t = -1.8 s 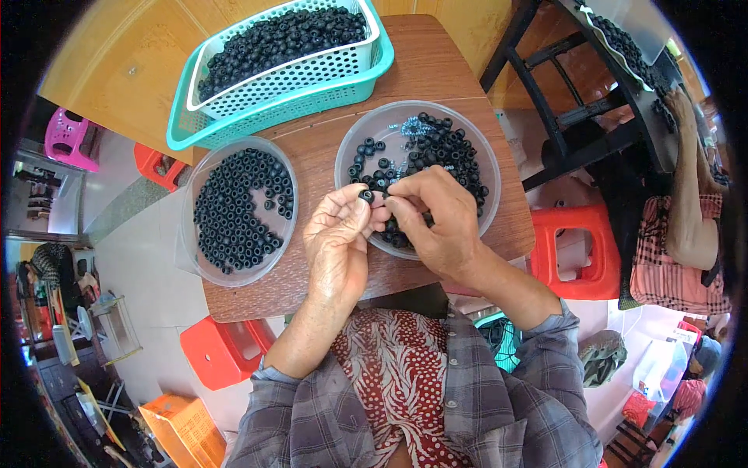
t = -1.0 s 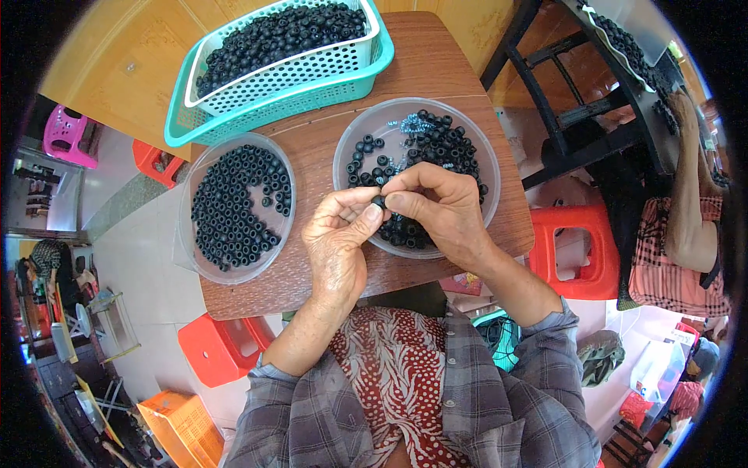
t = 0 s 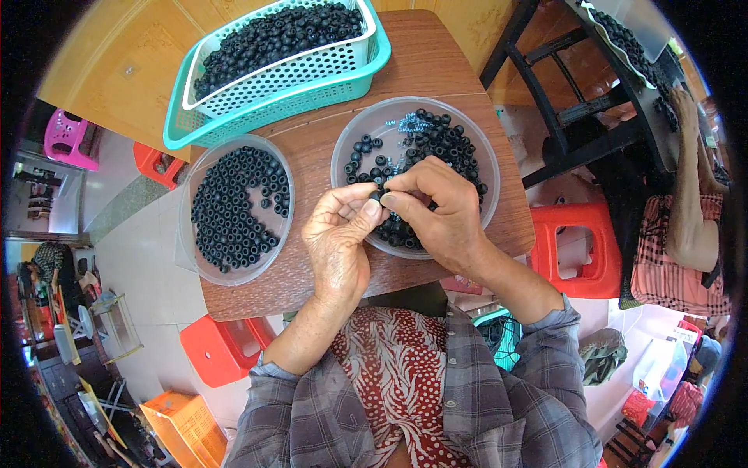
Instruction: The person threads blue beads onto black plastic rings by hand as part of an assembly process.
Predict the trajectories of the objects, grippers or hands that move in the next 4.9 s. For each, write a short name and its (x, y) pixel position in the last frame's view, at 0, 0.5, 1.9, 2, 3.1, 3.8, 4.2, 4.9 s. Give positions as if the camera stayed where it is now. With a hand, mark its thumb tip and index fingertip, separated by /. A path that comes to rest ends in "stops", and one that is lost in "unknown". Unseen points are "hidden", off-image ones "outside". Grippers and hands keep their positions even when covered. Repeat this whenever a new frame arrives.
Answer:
black plastic ring: (376, 197) (378, 197) (357, 181) (347, 173) hidden hidden hidden hidden
right hand: (392, 200)/(399, 197) (392, 201)/(399, 204) (386, 205)/(384, 183) (395, 196)/(394, 174) (376, 141)/(376, 136) (384, 157)/(383, 150) (377, 166)/(371, 163) (375, 184)/(370, 200)

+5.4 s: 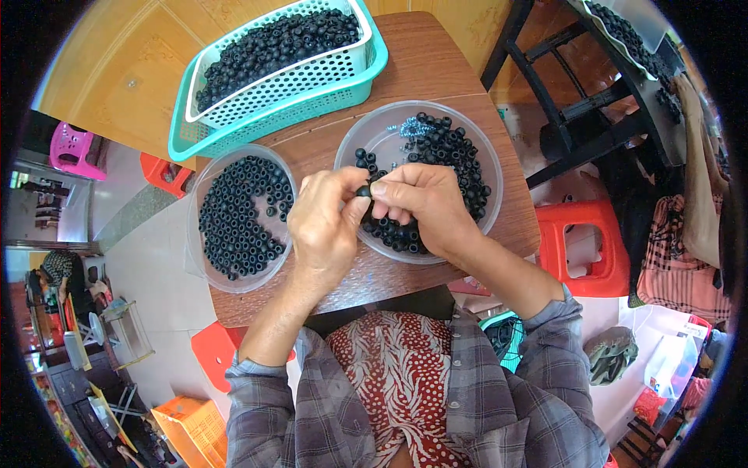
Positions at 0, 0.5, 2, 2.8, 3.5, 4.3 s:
black plastic ring: (363, 192) (378, 195) (371, 200) (382, 203) (370, 166) (370, 162)
left hand: (367, 202)/(365, 178) (368, 199)/(371, 183) (361, 206)/(356, 194) (375, 207)/(365, 193) (357, 171)/(361, 163) (359, 172)/(359, 162)
right hand: (377, 192)/(373, 200) (383, 213)/(386, 210) (386, 187)/(388, 179) (387, 188)/(395, 203) (390, 210)/(379, 195) (378, 215)/(376, 203)

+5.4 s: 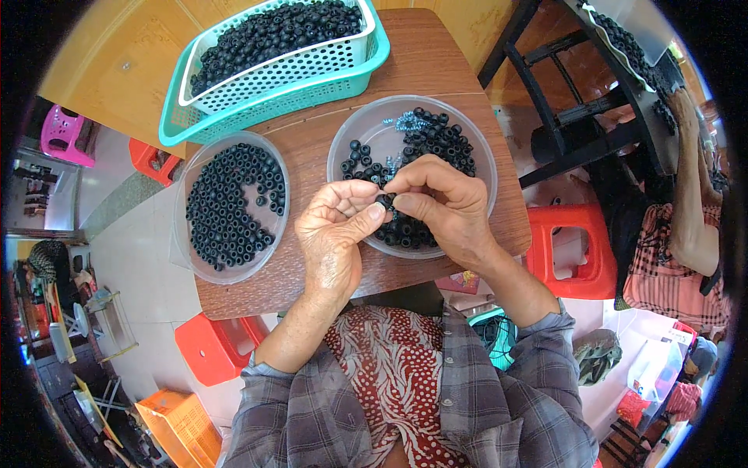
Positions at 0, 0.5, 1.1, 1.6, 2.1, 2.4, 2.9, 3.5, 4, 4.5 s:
black plastic ring: hidden hidden hidden hidden hidden hidden hidden (374, 183) (374, 197) (343, 199)
left hand: (379, 208)/(369, 187) (377, 206)/(369, 191) (374, 205)/(360, 189) (372, 210)/(361, 195) (226, 47)/(220, 45) (230, 50)/(216, 44) (305, 155)/(303, 141) (366, 181)/(362, 175) (361, 195)/(361, 190) (331, 197)/(334, 191)
right hand: (398, 206)/(394, 191) (397, 201)/(395, 187) (388, 208)/(391, 188) (384, 215)/(384, 196) (415, 166)/(413, 152) (390, 146)/(384, 143) (371, 156)/(375, 150) (388, 184)/(385, 179) (386, 190)/(383, 182) (394, 154)/(390, 150)

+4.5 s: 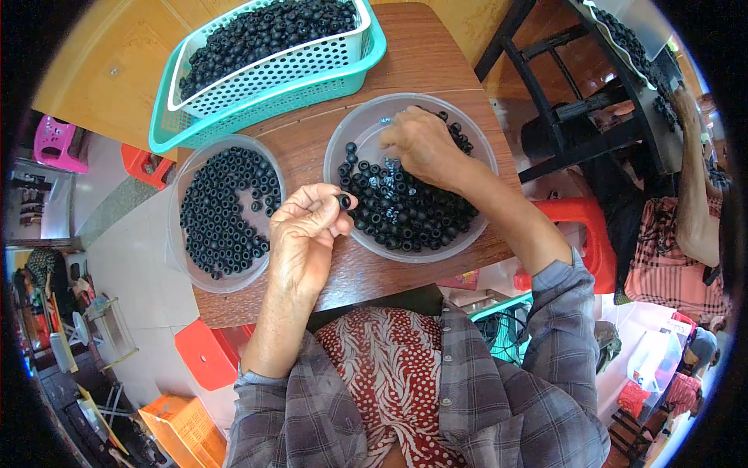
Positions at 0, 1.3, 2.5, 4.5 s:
black plastic ring: (344, 201) (347, 202) (367, 197) (329, 200)
left hand: (331, 199)/(333, 192) (335, 201)/(335, 195) (356, 197)/(352, 190) (314, 204)/(314, 196)
right hand: (393, 151)/(389, 148) (398, 152)/(394, 153) (386, 201)/(392, 190) (359, 159)/(353, 157)

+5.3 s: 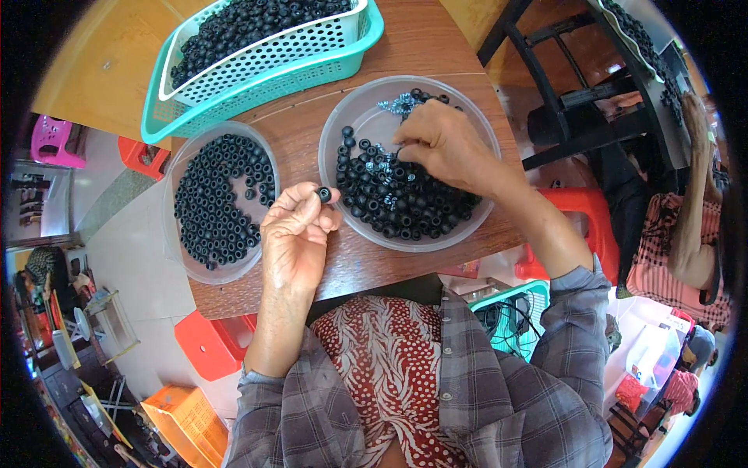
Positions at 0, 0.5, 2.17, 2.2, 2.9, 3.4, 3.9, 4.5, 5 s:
black plastic ring: (324, 194) (333, 198) (364, 193) (363, 193) (368, 189) (366, 186) (367, 188) (354, 184) hidden
left hand: (311, 198)/(310, 190) (318, 201)/(318, 194) (350, 194)/(345, 185) (350, 194)/(345, 185) (356, 193)/(349, 185) (359, 194)/(350, 181) (362, 194)/(343, 174) (347, 187)/(331, 172) (182, 39)/(174, 39)
right hand: (406, 150)/(403, 141) (400, 134)/(401, 128) (382, 195)/(378, 184) (382, 195)/(378, 184) (380, 191)/(379, 178) (380, 195)/(378, 175) (373, 201)/(375, 182) (371, 206)/(366, 172) (431, 147)/(430, 140)

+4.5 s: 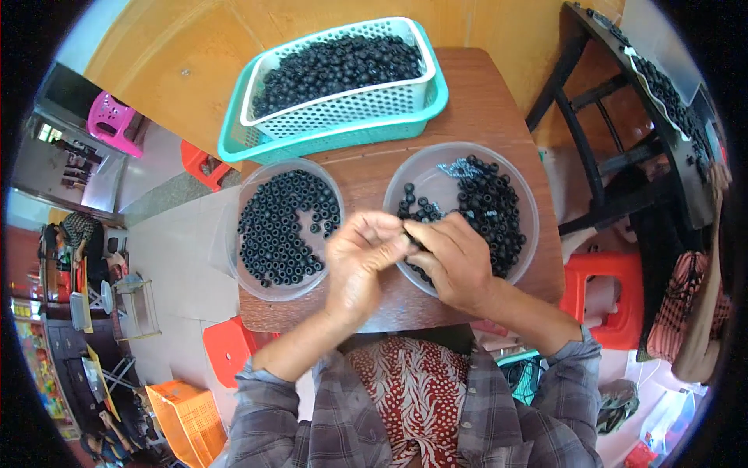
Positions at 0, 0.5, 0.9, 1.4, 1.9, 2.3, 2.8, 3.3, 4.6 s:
black plastic ring: hidden hidden hidden hidden hidden hidden (426, 215) (418, 232) (417, 230)
left hand: (403, 237)/(391, 223) (265, 73)/(257, 71) (300, 104)/(292, 91) (358, 211)/(356, 198) (379, 229)/(378, 216) (392, 224)/(390, 212) (415, 225)/(413, 208) (415, 239)/(411, 223) (414, 241)/(406, 229)
right hand: (420, 256)/(420, 227) (476, 209)/(476, 203) (440, 200)/(435, 193) (445, 199)/(443, 198) (424, 208)/(433, 202) (424, 209)/(426, 200) (427, 226)/(435, 214) (428, 242)/(431, 236) (433, 234)/(429, 223)

